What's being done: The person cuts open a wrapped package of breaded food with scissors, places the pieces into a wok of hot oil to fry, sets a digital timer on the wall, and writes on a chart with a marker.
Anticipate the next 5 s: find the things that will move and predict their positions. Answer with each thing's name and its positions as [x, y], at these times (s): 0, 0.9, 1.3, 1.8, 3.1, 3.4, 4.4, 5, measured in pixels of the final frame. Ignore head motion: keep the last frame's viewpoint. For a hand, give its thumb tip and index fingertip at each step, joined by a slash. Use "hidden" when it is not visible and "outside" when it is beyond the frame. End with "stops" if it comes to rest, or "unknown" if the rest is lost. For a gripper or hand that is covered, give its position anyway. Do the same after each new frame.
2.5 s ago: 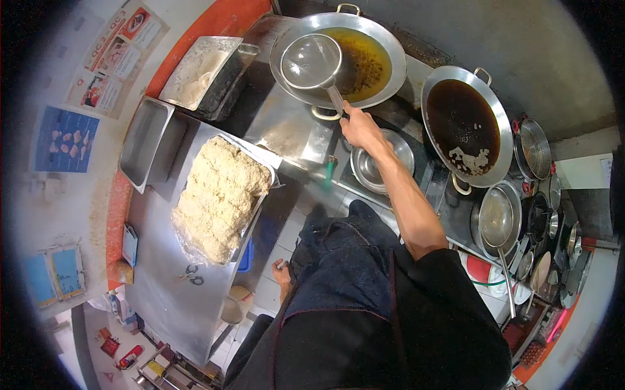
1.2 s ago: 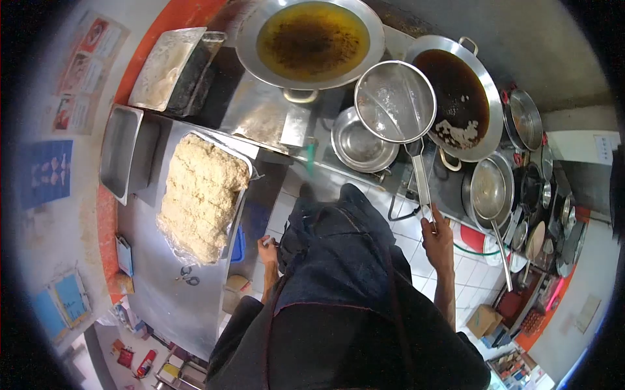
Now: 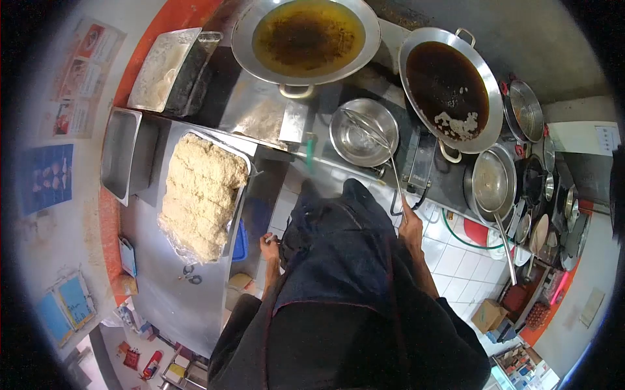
long-handled wire mesh skimmer: [367, 131] [368, 132] [415, 93] [513, 106] [446, 76] [473, 82] [450, 93] [453, 90]
left hand: [274, 235]/[269, 232] [275, 229]/[272, 227] [278, 226]/[274, 224] [275, 221]/[272, 220] stops
right hand: [405, 213]/[404, 195] [397, 223]/[394, 212] [428, 225]/[425, 207] [498, 168]/[509, 155] [449, 148]/[455, 135] [474, 160]/[480, 147] [456, 167]/[458, 153] [460, 171]/[464, 158]

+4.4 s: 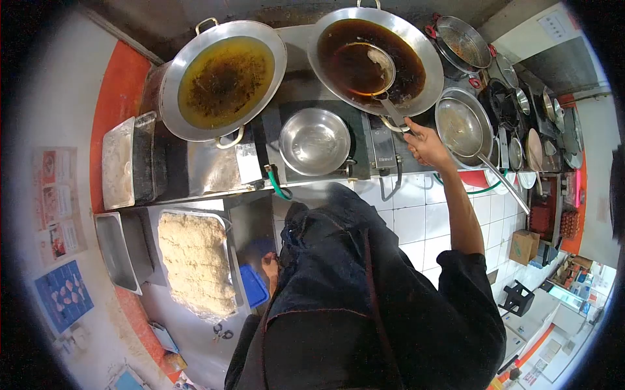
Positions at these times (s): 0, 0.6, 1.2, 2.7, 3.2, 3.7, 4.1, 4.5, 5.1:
long-handled wire mesh skimmer: [364, 69] [363, 65] [424, 50] [343, 55] [324, 133] [313, 146] [317, 135] [314, 146] [314, 146]
left hand: [274, 253]/[272, 253] [273, 252]/[272, 252] [275, 259]/[272, 260] [273, 259]/[270, 258] [273, 272]/[270, 270] [264, 276]/[266, 275] [268, 289]/[268, 288] [286, 298]/[283, 296] [241, 291]/[237, 288]
right hand: [405, 137]/[404, 120] [409, 139]/[411, 123] [425, 108]/[430, 95] [379, 143]/[382, 128] [373, 221]/[370, 200] [364, 222]/[354, 203] [357, 219]/[353, 200] [347, 221]/[352, 206] [398, 243]/[402, 227]

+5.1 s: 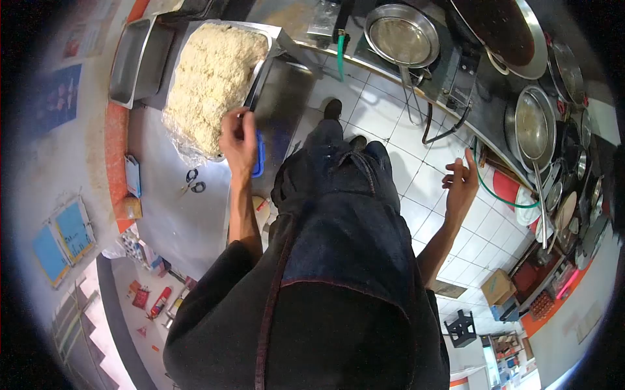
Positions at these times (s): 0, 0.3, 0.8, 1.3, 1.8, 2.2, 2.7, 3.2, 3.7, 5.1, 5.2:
left hand: [248, 115]/[245, 112] [168, 107]/[162, 110] [188, 82]/[184, 81] [212, 68]/[204, 62] [193, 96]/[188, 93] [192, 101]/[186, 98] [184, 101]/[179, 98] [182, 90]/[179, 86] [186, 77]/[185, 73] [193, 70]/[194, 66] [194, 69]/[194, 66]
right hand: [455, 159]/[463, 149] [455, 106]/[460, 94] [277, 37]/[280, 29] [260, 57]/[265, 54] [219, 75]/[219, 70] [203, 75]/[199, 69] [204, 71]/[205, 67] [324, 5]/[328, 4] outside [305, 56]/[306, 53] [304, 56]/[305, 54]

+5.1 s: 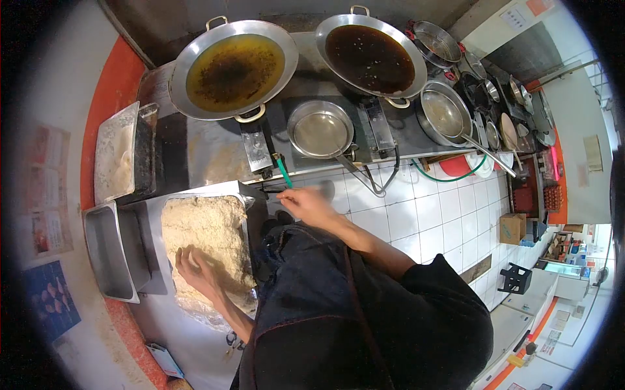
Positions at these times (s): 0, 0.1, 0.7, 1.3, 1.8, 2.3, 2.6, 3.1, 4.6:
left hand: [195, 252]/[190, 248] [195, 251]/[191, 247] [195, 250]/[191, 248] [196, 250]/[191, 248] [196, 249]/[192, 246] [191, 254]/[184, 250] [186, 269]/[179, 267] [209, 302]/[193, 306] [215, 312]/[189, 301]

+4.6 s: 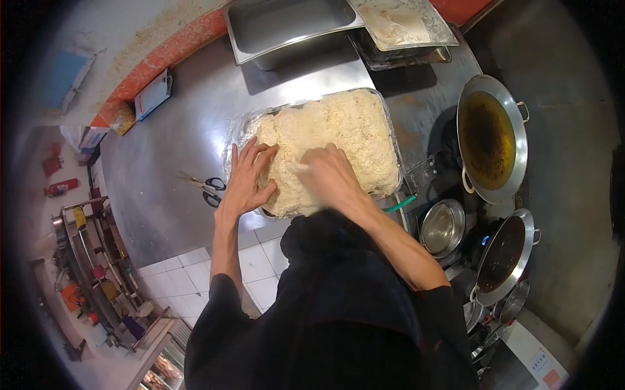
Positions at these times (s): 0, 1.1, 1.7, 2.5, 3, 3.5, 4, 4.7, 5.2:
breaded cutlet: [327, 151] [366, 140] [520, 273] hidden hidden hidden hidden hidden hidden
breaded cutlet: hidden [288, 180] [369, 185] [383, 201] [356, 200] [357, 198] [362, 197] [366, 197] [511, 234]
left hand: [272, 185]/[276, 148] [264, 198]/[267, 180] [356, 189]/[350, 184] [376, 209]/[371, 199] [347, 206]/[344, 196] [359, 206]/[353, 195] [359, 207]/[355, 188] [319, 193]/[302, 171] [319, 196]/[304, 170]
right hand: [306, 173]/[308, 165] [366, 146]/[368, 137] [525, 279]/[525, 279] [507, 233]/[509, 224] [361, 210]/[366, 202] [358, 203]/[363, 198] [365, 204]/[373, 199] [370, 205]/[374, 198] [508, 250]/[514, 242]

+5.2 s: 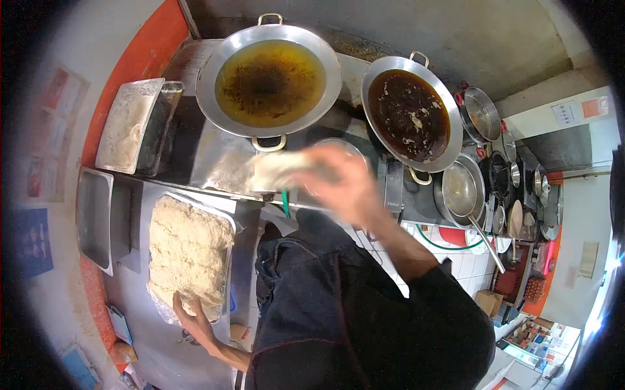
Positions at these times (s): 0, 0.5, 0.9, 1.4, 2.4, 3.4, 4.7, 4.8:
breaded cutlet: [276, 169] [444, 119] [443, 124] [436, 132] hidden hidden hidden hidden
breaded cutlet: hidden hidden hidden hidden hidden [202, 289] [338, 121] [392, 113]
left hand: [194, 298]/[176, 293] [199, 297]/[181, 292] [208, 300]/[189, 295] [214, 302]/[195, 299] [202, 306]/[185, 305] [214, 293]/[196, 294] [211, 293]/[192, 300] [210, 293]/[192, 298]
right hand: [295, 181]/[300, 159] [454, 117]/[464, 116] [453, 121]/[460, 122] [444, 130]/[451, 130] [399, 78]/[397, 71] [212, 283]/[191, 287] [358, 112]/[357, 111] [408, 109]/[410, 109]

